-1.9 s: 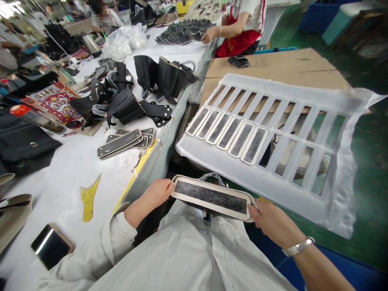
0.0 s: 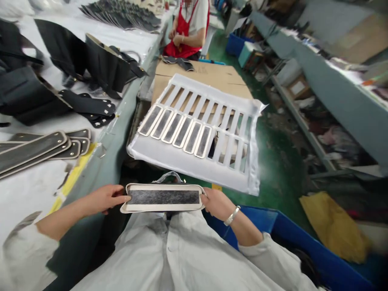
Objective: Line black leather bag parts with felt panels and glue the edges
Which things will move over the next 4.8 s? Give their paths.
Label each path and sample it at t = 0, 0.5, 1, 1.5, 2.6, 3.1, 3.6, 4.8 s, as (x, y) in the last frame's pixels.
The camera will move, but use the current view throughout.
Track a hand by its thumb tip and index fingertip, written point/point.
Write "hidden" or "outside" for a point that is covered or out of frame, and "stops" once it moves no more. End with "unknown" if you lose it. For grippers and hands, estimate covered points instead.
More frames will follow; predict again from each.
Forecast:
left hand: (133, 198)/(122, 200) (195, 212)/(200, 203) (193, 210)/(199, 204) (193, 209)/(198, 204) (191, 209)/(198, 202) (191, 209)/(198, 202) (190, 208)/(198, 202) (122, 193)/(117, 198)

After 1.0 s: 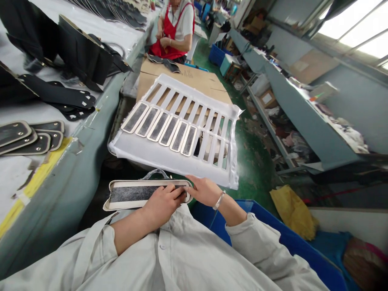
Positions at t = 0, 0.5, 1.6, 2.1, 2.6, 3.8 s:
left hand: (180, 202)/(185, 196) (179, 201)/(184, 197) (178, 201)/(184, 195) (177, 202)/(184, 195) (177, 200)/(184, 195) (103, 189)/(97, 196)
right hand: (186, 186)/(187, 181) (187, 179)/(192, 191) (191, 190)/(194, 198) (187, 190)/(193, 198) (187, 188)/(193, 197) (182, 188)/(186, 190)

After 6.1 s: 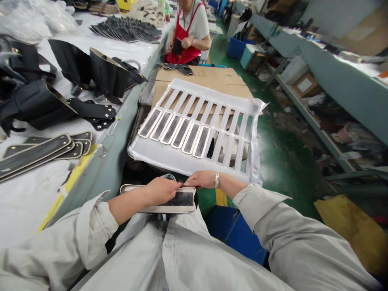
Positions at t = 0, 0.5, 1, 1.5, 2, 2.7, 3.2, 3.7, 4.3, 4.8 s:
black leather bag with cream-edged felt panel: (162, 202) (162, 202) (162, 201) (159, 202) (158, 201) (156, 198) (162, 199) stops
left hand: (176, 191)/(180, 189) (174, 191)/(180, 188) (166, 191)/(172, 187) (149, 191)/(158, 187) (148, 190)/(155, 187) (133, 186)/(144, 184) (166, 190)/(173, 187) (167, 190)/(176, 187) (175, 186)/(178, 187) (174, 188)/(180, 188)
right hand: (183, 186)/(188, 191) (183, 189)/(189, 194) (173, 187)/(176, 194) (162, 187)/(160, 193) (154, 186)/(154, 192) (156, 178)/(152, 183) (176, 182)/(170, 185) (179, 187)/(173, 188) (185, 182)/(187, 190) (186, 182)/(183, 187)

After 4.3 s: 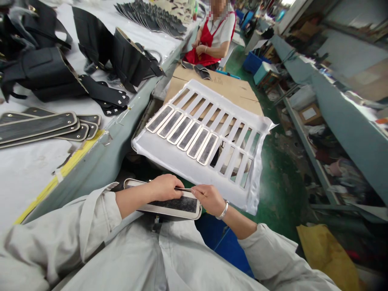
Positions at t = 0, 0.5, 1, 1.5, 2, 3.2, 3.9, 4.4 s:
black leather bag with cream-edged felt panel: (166, 205) (165, 207) (158, 200) (160, 197) (157, 198) (154, 199) stops
left hand: (181, 193)/(183, 194) (180, 195)/(184, 196) (184, 196)/(191, 194) (187, 218)/(191, 213) (188, 223)/(198, 209) (188, 217)/(196, 210) stops
right hand: (192, 190)/(191, 199) (194, 192)/(188, 196) (195, 203)/(202, 215) (194, 204)/(203, 215) (197, 206)/(201, 216) (200, 208)/(205, 218) (195, 206)/(203, 215) (196, 207)/(200, 214)

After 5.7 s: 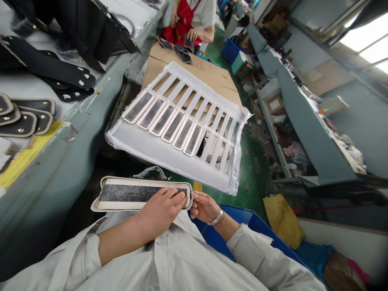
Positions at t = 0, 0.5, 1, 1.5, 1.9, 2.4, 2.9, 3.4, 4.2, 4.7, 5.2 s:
black leather bag with cream-edged felt panel: (142, 194) (142, 196) (142, 195) (142, 195) (142, 195) (142, 196) (142, 197) (144, 199) (147, 201) (150, 199) (153, 201)
left hand: (180, 210)/(187, 199) (179, 210)/(187, 202) (177, 210)/(185, 203) (178, 209)/(184, 203) (177, 209)/(183, 204) (178, 208)/(186, 201) (181, 211)/(192, 202) (183, 214)/(190, 206) (178, 219)/(184, 204) (144, 188)/(152, 173) (171, 193)/(181, 187)
right hand: (194, 195)/(194, 200) (188, 199)/(195, 201) (186, 200)/(194, 203) (190, 199)/(193, 205) (190, 195)/(193, 203) (189, 193)/(194, 201) (187, 194)/(192, 200) (184, 195)/(190, 200) (187, 200)/(195, 203) (184, 200)/(192, 195) (192, 191)/(187, 182)

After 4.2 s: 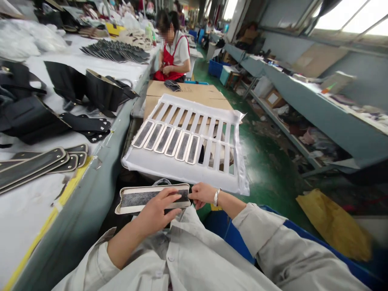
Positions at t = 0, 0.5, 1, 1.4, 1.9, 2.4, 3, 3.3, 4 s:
black leather bag with cream-edged felt panel: (153, 199) (156, 199) (158, 200) (159, 201) (159, 200) (160, 202) stops
left hand: (178, 208)/(181, 196) (149, 189)/(155, 178) (171, 191)/(180, 186) (173, 192)/(181, 187) (173, 192)/(178, 187) (174, 194)/(178, 188) (172, 197)/(177, 187) (158, 199)/(163, 186) (160, 200)/(165, 191)
right hand: (188, 198)/(194, 198) (185, 197)/(192, 193) (189, 187)/(185, 182) (187, 192)/(184, 187) (185, 194)/(179, 182) (184, 194)/(177, 189) (178, 186)/(174, 187) (171, 189)/(164, 188) (169, 189)/(163, 189)

